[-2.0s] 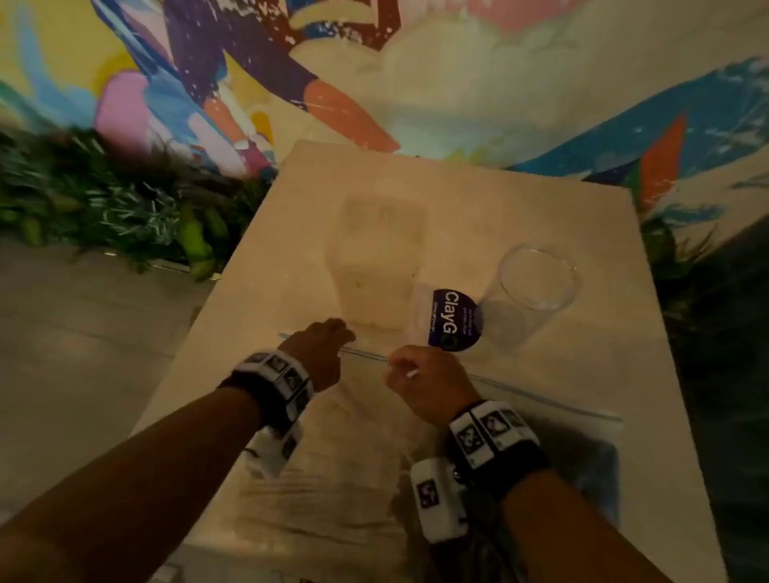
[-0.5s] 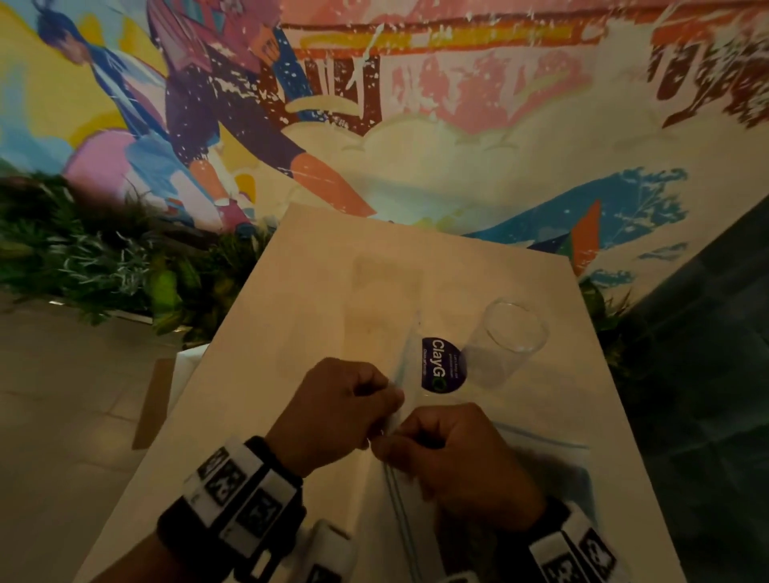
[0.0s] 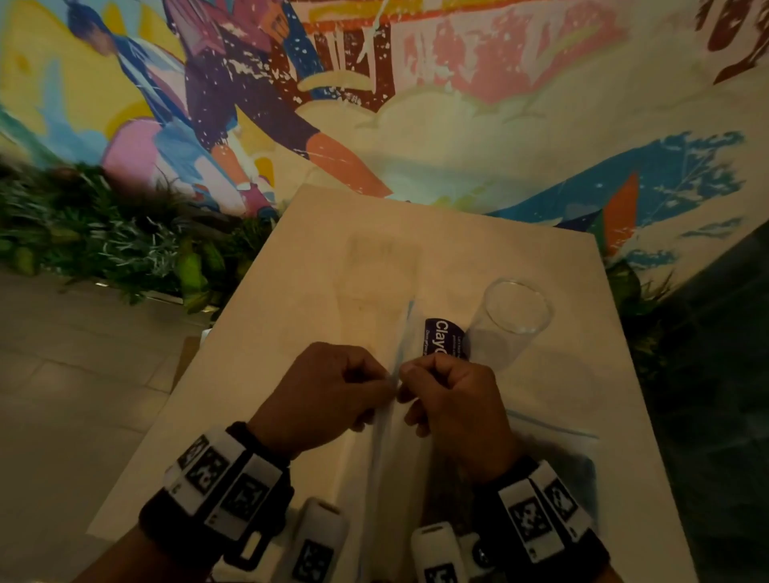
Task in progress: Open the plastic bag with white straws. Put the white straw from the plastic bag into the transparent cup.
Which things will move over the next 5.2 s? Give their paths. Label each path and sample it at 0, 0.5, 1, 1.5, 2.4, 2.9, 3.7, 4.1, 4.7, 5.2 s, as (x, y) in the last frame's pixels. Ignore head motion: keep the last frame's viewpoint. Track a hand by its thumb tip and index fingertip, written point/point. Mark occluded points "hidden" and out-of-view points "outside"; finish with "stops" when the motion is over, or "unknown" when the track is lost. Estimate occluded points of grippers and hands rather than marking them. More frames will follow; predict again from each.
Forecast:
clear zip bag of white straws: (387, 445) (396, 445) (379, 448) (378, 447) (390, 407) (390, 417) (372, 380) (378, 419) (387, 401) (373, 393)
left hand: (388, 383)/(388, 391) (409, 381)/(405, 368) (380, 352)/(385, 374) (383, 362)/(383, 378) (344, 363)/(345, 373) (318, 356)/(317, 348) (342, 381)/(351, 378) (353, 383)/(360, 376) (319, 433)/(311, 397) (296, 383)/(318, 381)
right hand: (403, 363)/(399, 376) (408, 348)/(401, 365) (398, 349)/(385, 369) (393, 364)/(386, 379) (445, 372)/(446, 382) (492, 374)/(473, 359) (455, 410)/(466, 365) (403, 440)/(413, 404) (422, 451)/(437, 405) (407, 462)/(413, 401)

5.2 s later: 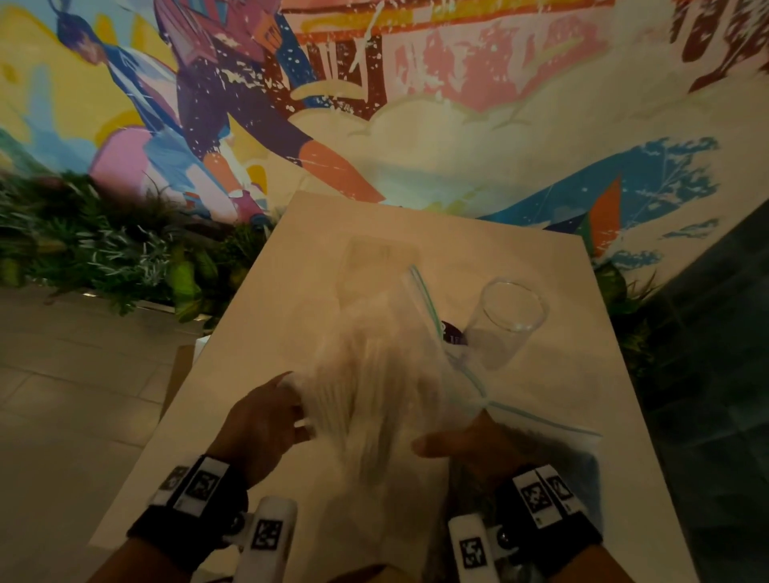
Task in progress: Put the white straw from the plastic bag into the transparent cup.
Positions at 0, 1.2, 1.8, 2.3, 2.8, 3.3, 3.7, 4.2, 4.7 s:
clear zip bag of white straws: (379, 391) (367, 424) (364, 418) (379, 424) (377, 413) (370, 423) (376, 430) (369, 426) (366, 429)
left hand: (304, 383)/(324, 381) (358, 466)/(324, 404) (352, 458)/(339, 440) (371, 439)/(358, 352) (366, 440)/(351, 376) (350, 439)/(348, 408) (360, 446)/(360, 424) (357, 438)/(347, 379) (359, 447)/(348, 415)
right hand: (414, 457)/(417, 397) (384, 446)/(392, 381) (385, 435)/(395, 414) (405, 438)/(405, 418) (409, 459)/(433, 356) (421, 446)/(397, 410) (416, 429)/(423, 379) (410, 431)/(409, 367) (450, 430)/(451, 414)

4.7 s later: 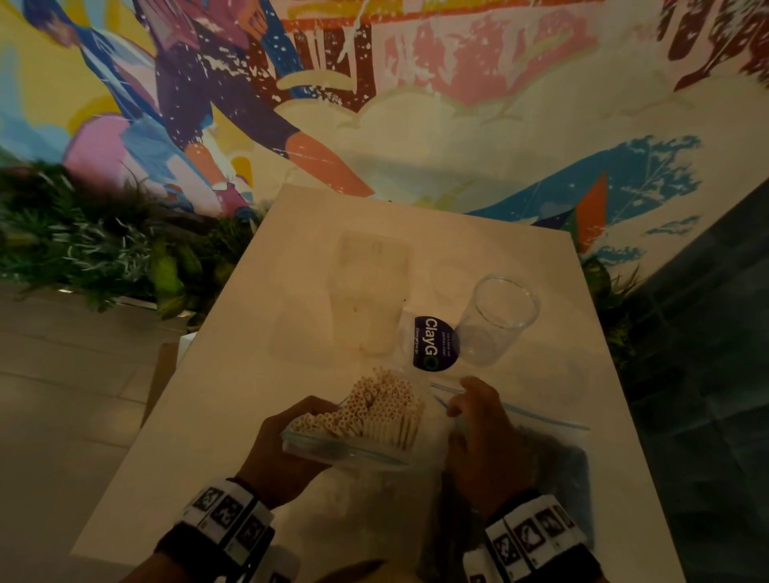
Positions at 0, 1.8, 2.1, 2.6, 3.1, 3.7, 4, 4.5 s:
clear zip bag of white straws: (361, 430) (352, 433) (353, 438) (358, 440) (365, 438) stops
bunch of white straws: hidden (437, 417) (434, 430) (461, 409) (612, 256) (536, 278) (507, 307) (498, 311)
left hand: (354, 449)/(342, 416) (319, 433)/(334, 412) (333, 433)/(340, 424) (317, 438)/(325, 420) (354, 457)/(346, 414) (325, 445)/(338, 416) (344, 442)/(355, 419) (328, 440)/(347, 414)
right hand: (445, 429)/(446, 413) (408, 419)/(416, 425) (409, 427)/(402, 427) (442, 399)/(426, 402) (593, 228)/(589, 229) (525, 268)/(528, 263) (519, 274)/(520, 269) (519, 271)/(524, 268)

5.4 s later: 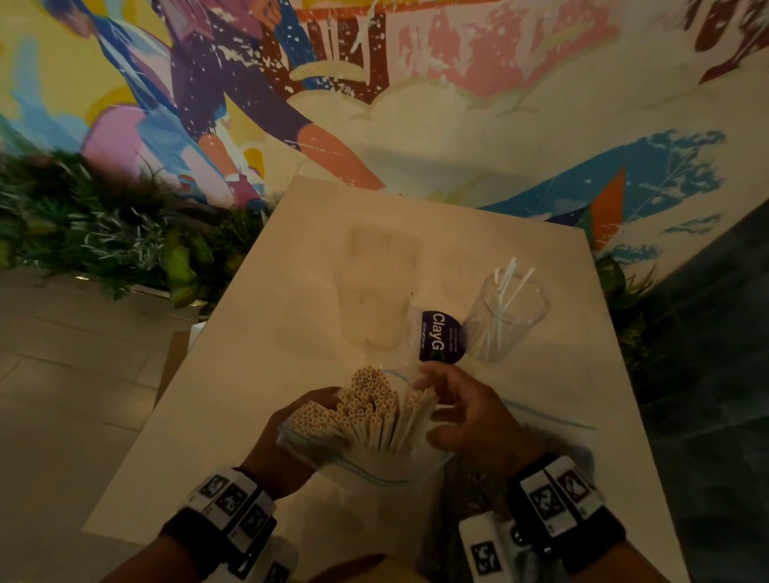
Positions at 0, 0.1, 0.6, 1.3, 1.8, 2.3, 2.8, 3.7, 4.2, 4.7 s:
bunch of white straws: hidden hidden (417, 412) (444, 414) (463, 395) (472, 381) (629, 222) (523, 296) (510, 306) (504, 315)
left hand: (344, 450)/(331, 382) (343, 452)/(346, 392) (307, 440)/(325, 432) (348, 424)/(352, 405) (357, 431)/(344, 417) (316, 439)/(340, 417) (337, 434)/(349, 415) (329, 436)/(343, 420) (339, 448)/(343, 415) (329, 437)/(353, 417)
right hand: (428, 436)/(420, 367) (406, 438)/(407, 369) (392, 432)/(392, 405) (414, 421)/(410, 426) (422, 409)/(429, 412) (445, 368)/(465, 375) (597, 192)/(639, 198) (529, 240)/(518, 262) (541, 250)/(534, 247) (531, 267)/(527, 256)

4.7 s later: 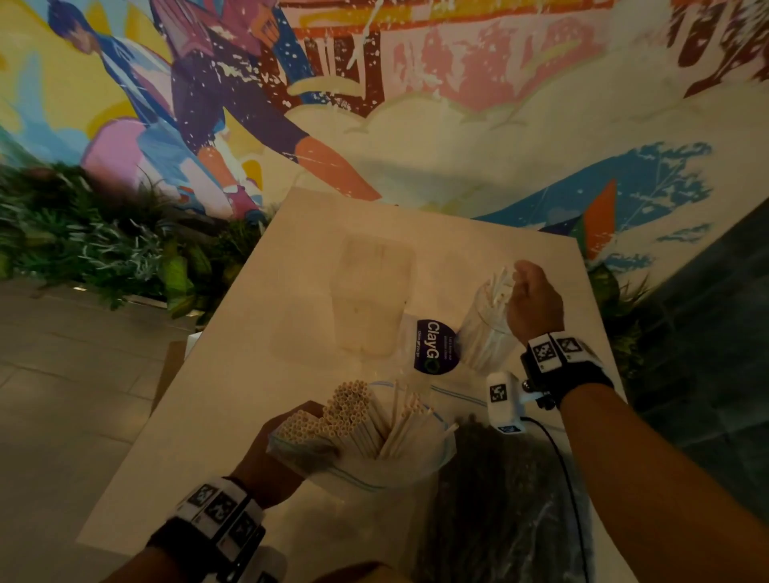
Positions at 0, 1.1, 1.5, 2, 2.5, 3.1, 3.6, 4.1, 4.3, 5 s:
clear zip bag of white straws: (363, 442) (354, 444) (351, 443) (347, 444) (346, 446) (348, 450) (359, 445) stops
bunch of white straws: hidden (408, 426) (401, 421) (410, 413) (427, 420) (429, 432) (513, 358) (563, 272) (546, 278) (515, 305)
left hand: (323, 446)/(347, 425) (306, 452)/(327, 445) (312, 451)/(318, 427) (308, 443)/(313, 421) (304, 447)/(310, 421) (319, 454)/(331, 426) (320, 466)/(317, 423) (302, 452)/(323, 434) (308, 453)/(320, 428) (335, 451)/(348, 427)
right hand: (522, 276)/(518, 265) (416, 441)/(412, 395) (392, 435)/(401, 383) (392, 414)/(385, 405) (399, 430)/(405, 428) (398, 440)/(407, 449) (483, 341)/(505, 346) (548, 244)/(560, 253) (535, 253)/(542, 261) (536, 253)/(526, 264)

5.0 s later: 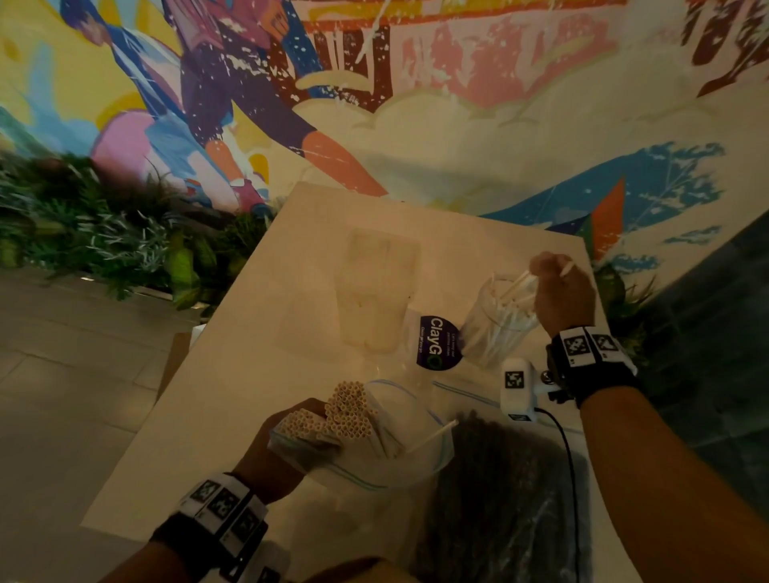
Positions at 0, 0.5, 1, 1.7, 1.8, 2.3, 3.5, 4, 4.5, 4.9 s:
bunch of white straws: (519, 301) (498, 313) stops
bunch of white straws: hidden hidden hidden hidden hidden (388, 411) (428, 411) (427, 409) (453, 385) (498, 358)
left hand: (337, 443)/(350, 420) (332, 441)/(341, 410) (332, 445)/(345, 422) (323, 466)/(320, 421) (317, 453)/(313, 420) (362, 475)/(354, 374) (328, 441)/(334, 402) (328, 448)/(337, 402) (343, 439)/(334, 420) (324, 431)/(341, 432)
right hand: (542, 250)/(531, 261) (511, 283)/(515, 283) (504, 279)/(505, 275) (450, 453)/(437, 420) (423, 445)/(412, 412) (370, 426)/(365, 405) (403, 417)/(401, 419) (399, 426)/(400, 420) (427, 359)/(423, 397) (569, 244)/(529, 313)

